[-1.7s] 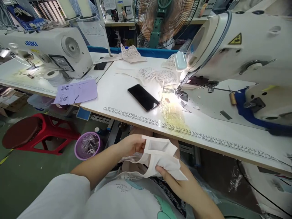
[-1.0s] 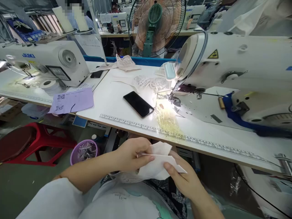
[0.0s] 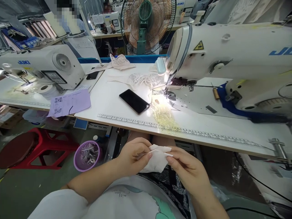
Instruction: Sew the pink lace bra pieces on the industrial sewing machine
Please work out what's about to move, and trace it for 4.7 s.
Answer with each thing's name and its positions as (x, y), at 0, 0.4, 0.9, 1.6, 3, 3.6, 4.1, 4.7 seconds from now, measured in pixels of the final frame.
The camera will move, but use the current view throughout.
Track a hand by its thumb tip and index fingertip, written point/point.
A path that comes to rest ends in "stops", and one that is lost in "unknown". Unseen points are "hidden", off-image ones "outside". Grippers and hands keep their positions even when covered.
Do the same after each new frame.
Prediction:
pink lace bra: (156, 159) (155, 159) (156, 161) (155, 163) (159, 146) (143, 143) (144, 138) (143, 138)
left hand: (151, 155)/(151, 159) (149, 153)/(149, 156) (149, 155)/(147, 157) (151, 154)/(154, 152) (160, 136)/(157, 137) (136, 129)/(141, 129) (137, 127)/(140, 128) (137, 132)/(141, 126)
right hand: (167, 158)/(162, 159) (165, 156)/(167, 159) (167, 157)/(168, 160) (170, 159)/(168, 158) (177, 142)/(174, 140) (150, 147)/(144, 135) (148, 140)/(145, 131) (147, 139)/(148, 129)

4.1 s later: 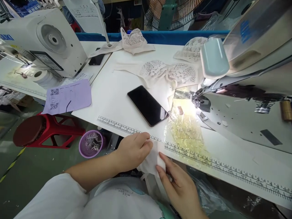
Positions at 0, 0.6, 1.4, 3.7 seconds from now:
pink lace bra: (153, 163) (152, 162) (153, 159) (153, 149)
left hand: (145, 144)/(149, 144) (145, 152)/(152, 144) (146, 154)/(151, 144) unknown
right hand: (159, 168)/(157, 152) (157, 165)/(160, 147) (157, 163)/(161, 144) (155, 161)/(157, 136)

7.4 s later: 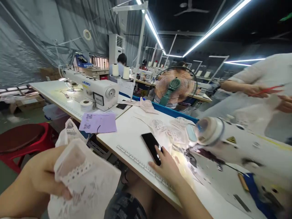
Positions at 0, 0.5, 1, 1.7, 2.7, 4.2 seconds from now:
pink lace bra: (121, 180) (77, 166) (101, 159) (158, 148) (144, 142) (145, 142)
black smartphone: (152, 148) (114, 120) stops
small grey marking chalk: (242, 203) (242, 203) (242, 203) (242, 203) hidden (167, 157)
right hand: (152, 160)/(156, 147) (113, 127)/(114, 122) (132, 150)/(111, 171) (175, 157)/(174, 157) unknown

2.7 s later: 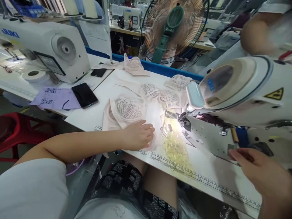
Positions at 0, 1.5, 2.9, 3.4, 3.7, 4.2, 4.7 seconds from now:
small grey marking chalk: hidden (156, 129) (168, 145) (161, 140) (163, 146) (161, 142) (250, 164)
left hand: (150, 145)/(151, 136) (148, 151)/(155, 141) (149, 149)/(158, 143) (150, 155)/(159, 150) (150, 155)/(160, 149) (150, 156)/(160, 150) (152, 163)/(154, 156)

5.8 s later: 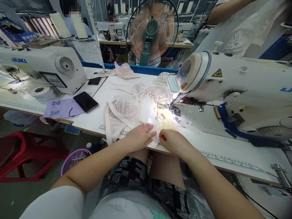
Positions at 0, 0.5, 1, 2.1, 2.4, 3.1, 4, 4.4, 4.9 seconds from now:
pink lace bra: (129, 117) (130, 115) (130, 115) (130, 115) (134, 115) (137, 103) (136, 103) (135, 103) (135, 106)
small pale fabric tab: hidden hidden hidden hidden (175, 131) (167, 124) (168, 122) (169, 123) hidden
left hand: (153, 140)/(155, 133) (153, 141)/(155, 132) (152, 142)/(156, 135) (150, 141)/(158, 136) (160, 136)/(168, 127) unknown

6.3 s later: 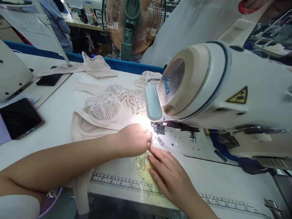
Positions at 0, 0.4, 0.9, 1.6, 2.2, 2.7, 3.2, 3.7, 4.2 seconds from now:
left hand: (147, 140)/(145, 141) (143, 145)/(142, 144) (142, 148)/(144, 144) (142, 144)/(143, 138) (142, 137)/(146, 138) (143, 139)/(144, 139) (142, 141)/(143, 140) (141, 139)/(141, 139) (140, 135)/(143, 134)

